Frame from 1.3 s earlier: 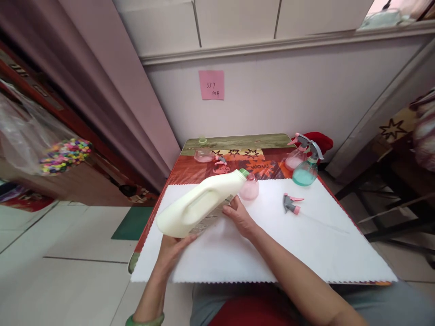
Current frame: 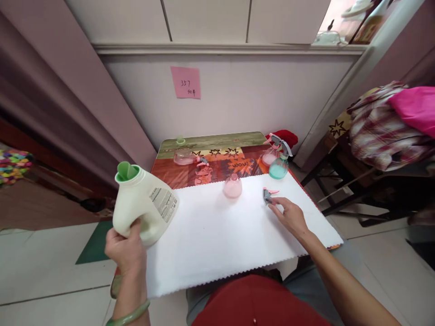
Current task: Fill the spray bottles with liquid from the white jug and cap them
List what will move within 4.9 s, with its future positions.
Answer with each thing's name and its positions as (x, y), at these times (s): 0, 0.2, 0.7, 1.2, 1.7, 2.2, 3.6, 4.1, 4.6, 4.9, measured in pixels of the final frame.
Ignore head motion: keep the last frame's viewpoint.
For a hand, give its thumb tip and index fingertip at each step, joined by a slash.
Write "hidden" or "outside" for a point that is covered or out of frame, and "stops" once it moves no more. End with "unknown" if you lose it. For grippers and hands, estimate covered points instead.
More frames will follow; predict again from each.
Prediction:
pink spray bottle: (232, 187) (232, 187) (232, 187) (234, 187) (234, 187) (231, 187) (237, 195) stops
grey and pink trigger spray head: (268, 197) (269, 196) (269, 189) (269, 138) (241, 158) (247, 159) (250, 161) (250, 159) (250, 159) (256, 157)
left hand: (141, 216)/(128, 222) (141, 223)/(114, 225) (233, 205)/(217, 190) (241, 198)/(225, 181) (240, 196)/(226, 182) (238, 197)/(221, 182) (223, 192)/(244, 194) (228, 197)/(242, 191) (235, 201)/(236, 185) (236, 202)/(237, 185)
right hand: (271, 205)/(270, 201) (273, 203)/(272, 198) (273, 195)/(270, 190) (260, 147)/(261, 145) (235, 168)/(237, 163) (244, 168)/(243, 165) (247, 171)/(242, 170) (247, 166)/(241, 171) (248, 165)/(242, 169) (253, 165)/(247, 167)

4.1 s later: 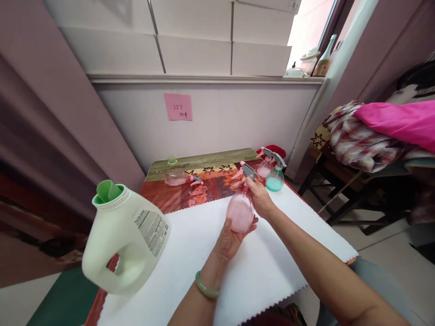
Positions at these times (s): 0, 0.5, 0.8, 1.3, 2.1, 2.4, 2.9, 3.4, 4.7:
pink spray bottle: (240, 211) (238, 210) (238, 208) (239, 211) (236, 210) (234, 209) (238, 210) (230, 204) hidden
left hand: (229, 214)/(244, 207) (238, 218)/(236, 201) (240, 220)/(238, 201) (236, 217)/(240, 204) (242, 220)/(232, 205) (249, 223)/(223, 205) (223, 207)/(242, 206) (237, 216)/(218, 204) unknown
right hand: (247, 177)/(241, 184) (248, 176)/(241, 182) (253, 176)/(246, 179) (251, 178)/(244, 183) (248, 180)/(241, 187) (245, 181)/(239, 187) (247, 182)/(240, 189) (245, 180)/(239, 186) (237, 179)/(229, 186)

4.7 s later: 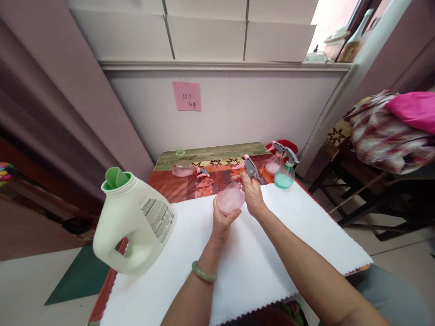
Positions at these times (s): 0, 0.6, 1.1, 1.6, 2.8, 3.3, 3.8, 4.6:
pink spray bottle: hidden (233, 199) (233, 198) (234, 204) (236, 197) (289, 188) (296, 192) (296, 192)
grey and pink trigger spray head: (250, 168) (250, 170) (255, 171) (247, 175) (249, 168) (301, 168) (304, 172) (304, 172)
right hand: (244, 172)/(235, 179) (243, 177)/(233, 182) (249, 174)/(241, 180) (243, 181)/(234, 188) (232, 203)/(242, 189) (280, 191)/(293, 181) (304, 196)/(307, 196) (261, 215)/(262, 219)

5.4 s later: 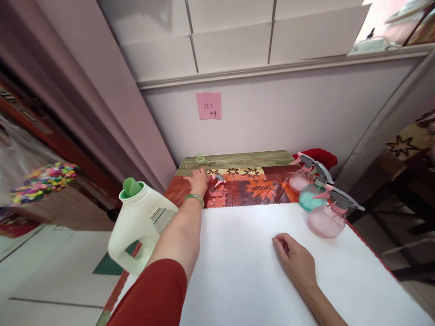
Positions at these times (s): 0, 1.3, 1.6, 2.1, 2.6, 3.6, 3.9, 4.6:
pink spray bottle: (326, 220) (313, 221) (299, 227) (297, 226) (292, 233) (278, 251) (280, 248) (284, 244)
grey and pink trigger spray head: (340, 198) (324, 193) (317, 201) (313, 201) (306, 208) (288, 225) (292, 223) (295, 221)
clear pink spray bottle with trigger: (198, 178) (213, 214) (206, 207) (206, 210) (203, 210) (194, 214) stops
left hand: (204, 178)/(204, 171) (213, 210)/(206, 202) (214, 213)/(199, 200) (214, 212)/(206, 200) (213, 211)/(207, 201) (240, 228)/(241, 231) stops
right hand: (276, 240)/(277, 246) (319, 204)/(321, 201) (305, 210)/(316, 205) (301, 208)/(303, 197) unknown

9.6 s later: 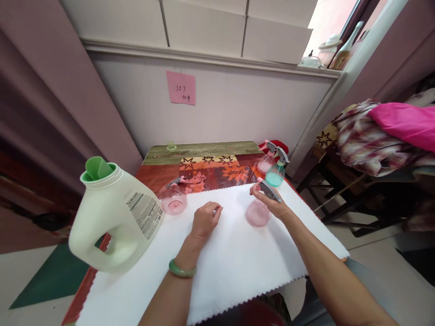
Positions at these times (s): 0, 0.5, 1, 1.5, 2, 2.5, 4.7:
pink spray bottle: (258, 213) (258, 213) (258, 212) (258, 212) (253, 197) (263, 193) hidden
grey and pink trigger spray head: (267, 190) (267, 190) (267, 191) (268, 190) (262, 166) (255, 164) hidden
left hand: (220, 208)/(221, 211) (220, 208)/(221, 211) (220, 208)/(221, 211) (220, 208)/(221, 211) (219, 208)/(221, 211) (218, 207)/(220, 211) (216, 205)/(213, 198)
right hand: (254, 192)/(252, 194) (254, 192)/(252, 193) (255, 193)/(252, 193) (255, 188)/(256, 195) (253, 166)/(248, 170) (244, 168)/(245, 172) unknown

